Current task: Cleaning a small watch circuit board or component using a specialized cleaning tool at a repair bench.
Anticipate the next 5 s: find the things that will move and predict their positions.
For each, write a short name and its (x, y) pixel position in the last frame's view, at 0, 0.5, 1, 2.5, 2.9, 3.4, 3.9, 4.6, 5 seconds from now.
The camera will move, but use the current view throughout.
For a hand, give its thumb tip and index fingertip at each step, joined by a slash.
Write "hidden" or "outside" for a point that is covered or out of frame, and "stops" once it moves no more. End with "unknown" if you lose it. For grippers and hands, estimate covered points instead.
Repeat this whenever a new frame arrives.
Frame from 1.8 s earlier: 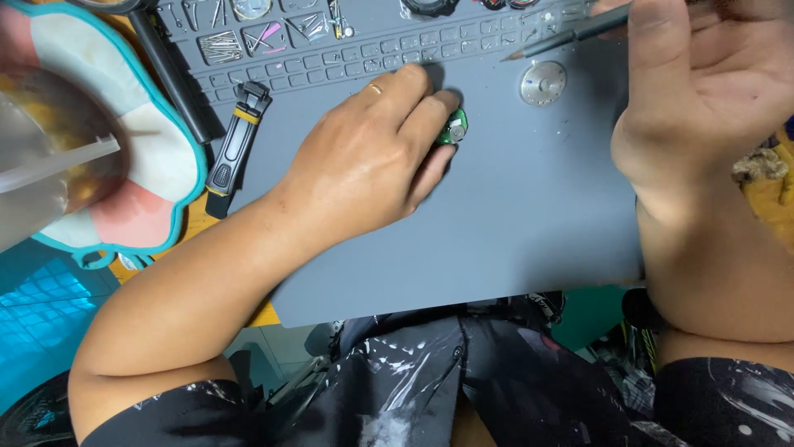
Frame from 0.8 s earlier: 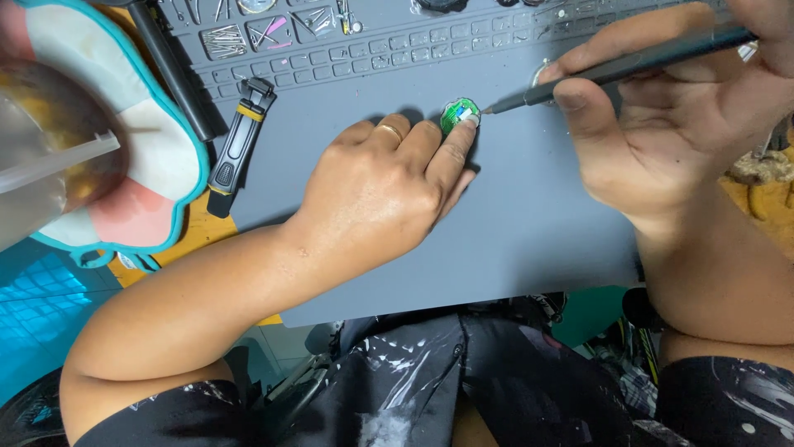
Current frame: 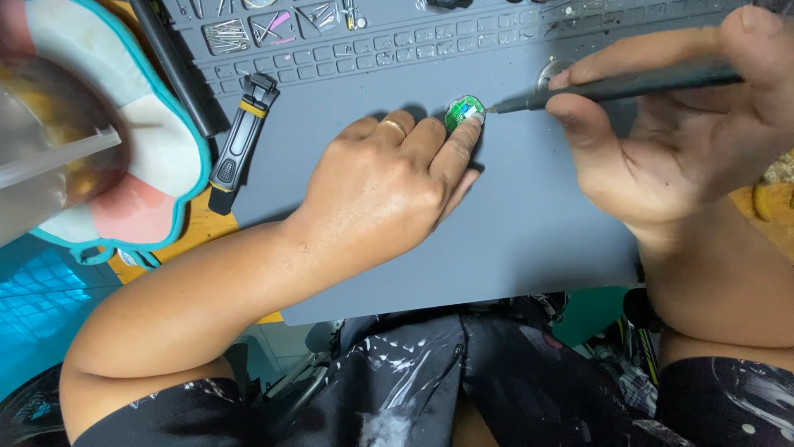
black precision screwdriver: (623, 88) (579, 133) (610, 88) (562, 143) (568, 141) (594, 114) (590, 113) (607, 94) (617, 91)
right hand: (553, 94)/(732, 31) (537, 148)/(636, 126) (555, 94)/(725, 30) (519, 149)/(612, 155) (543, 143)/(628, 140) (552, 131)/(674, 92) (547, 149)/(691, 87) (558, 112)/(712, 57) (554, 123)/(753, 42)

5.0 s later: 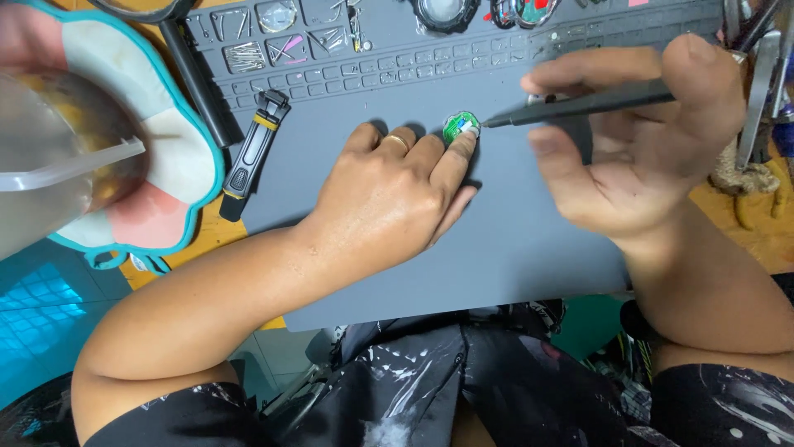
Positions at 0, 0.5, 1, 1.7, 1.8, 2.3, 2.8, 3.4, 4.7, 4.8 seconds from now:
black precision screwdriver: (588, 104) (585, 103) (595, 87) (603, 74) (603, 73) (603, 75) (590, 60) (584, 56) (580, 63) (579, 63)
right hand: (538, 134)/(683, 63) (538, 124)/(675, 60) (544, 123)/(695, 25) (554, 110)/(678, 19) (539, 120)/(682, 18) (537, 115)/(683, 12) (564, 79)/outside (570, 70)/outside (577, 66)/outside (579, 66)/outside

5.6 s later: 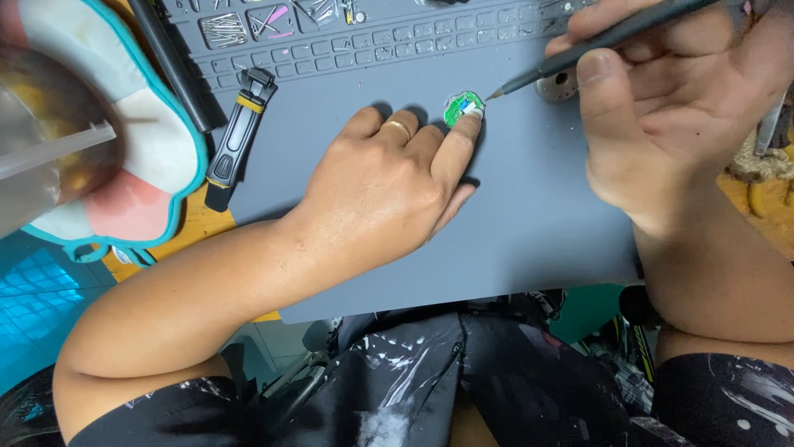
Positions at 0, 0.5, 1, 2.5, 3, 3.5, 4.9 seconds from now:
small round green watch circuit board: (465, 108) (463, 108) (464, 109) hidden hidden (479, 125) (463, 104)
black precision screwdriver: (605, 40) (598, 44) (606, 52) hidden hidden (670, 34) (627, 74)
left hand: (472, 182)/(470, 113) (470, 182)/(467, 113) (475, 175)/(467, 118) (536, 151)/(525, 28) (537, 156)/(519, 35) (442, 159)/(492, 72) (459, 119)/(461, 104)

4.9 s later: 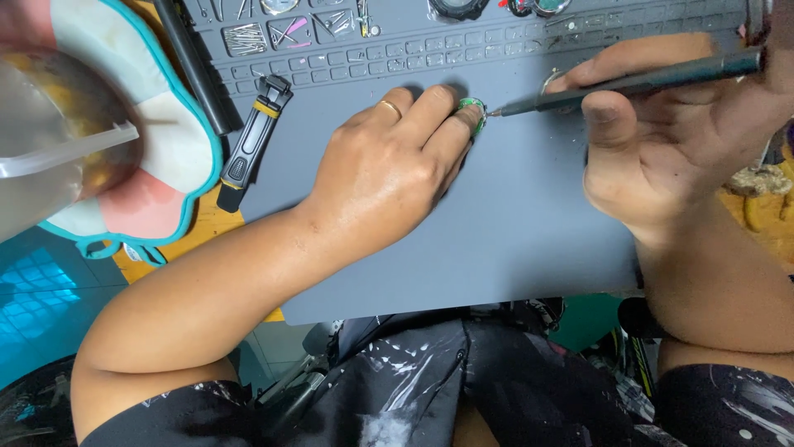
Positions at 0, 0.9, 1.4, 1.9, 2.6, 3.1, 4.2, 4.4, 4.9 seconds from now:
black precision screwdriver: (627, 86) (600, 130) (571, 142) (595, 124) (599, 118) (607, 104) (620, 86) (621, 90) (623, 78)
left hand: (466, 125)/(469, 112) (463, 123)/(467, 112) (462, 124)/(460, 120) (467, 123)/(464, 116) (468, 131)/(463, 115) (468, 128)/(463, 115) (446, 138)/(471, 110) (450, 138)/(472, 112) (471, 137)/(471, 113)
right hand: (589, 99)/(737, 1) (536, 132)/(680, 124) (520, 147)/(635, 138) (554, 139)/(691, 108) (558, 128)/(695, 95) (564, 110)/(722, 64) (560, 112)/(731, 46) (531, 133)/(740, 49) (561, 109)/(733, 24)

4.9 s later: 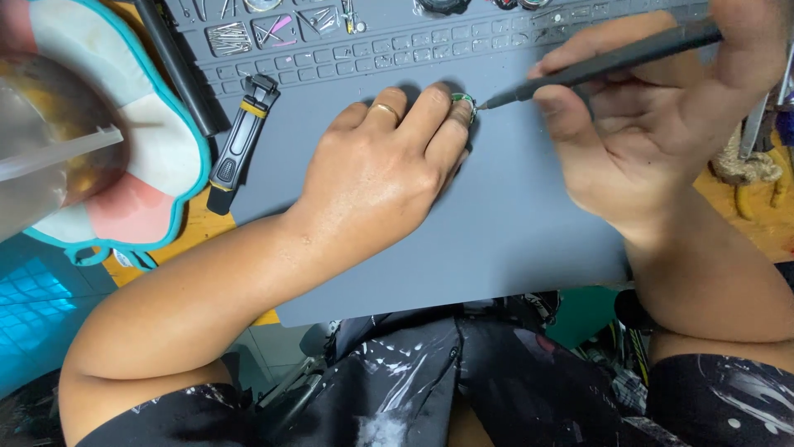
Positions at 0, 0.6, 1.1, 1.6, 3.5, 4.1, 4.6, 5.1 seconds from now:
black precision screwdriver: (604, 66) (602, 67) (603, 63) (604, 58) hidden hidden (630, 90) (614, 91)
left hand: (457, 132)/(455, 107) (461, 137)/(455, 108) (465, 137)/(456, 110) (461, 136)/(454, 110) (528, 130)/(518, 38) (522, 120)/(493, 58) (468, 131)/(480, 87) (462, 114)/(453, 109)
right hand: (546, 101)/(710, 6) (547, 99)/(694, 9) (552, 90)/outside (556, 75)/outside unknown

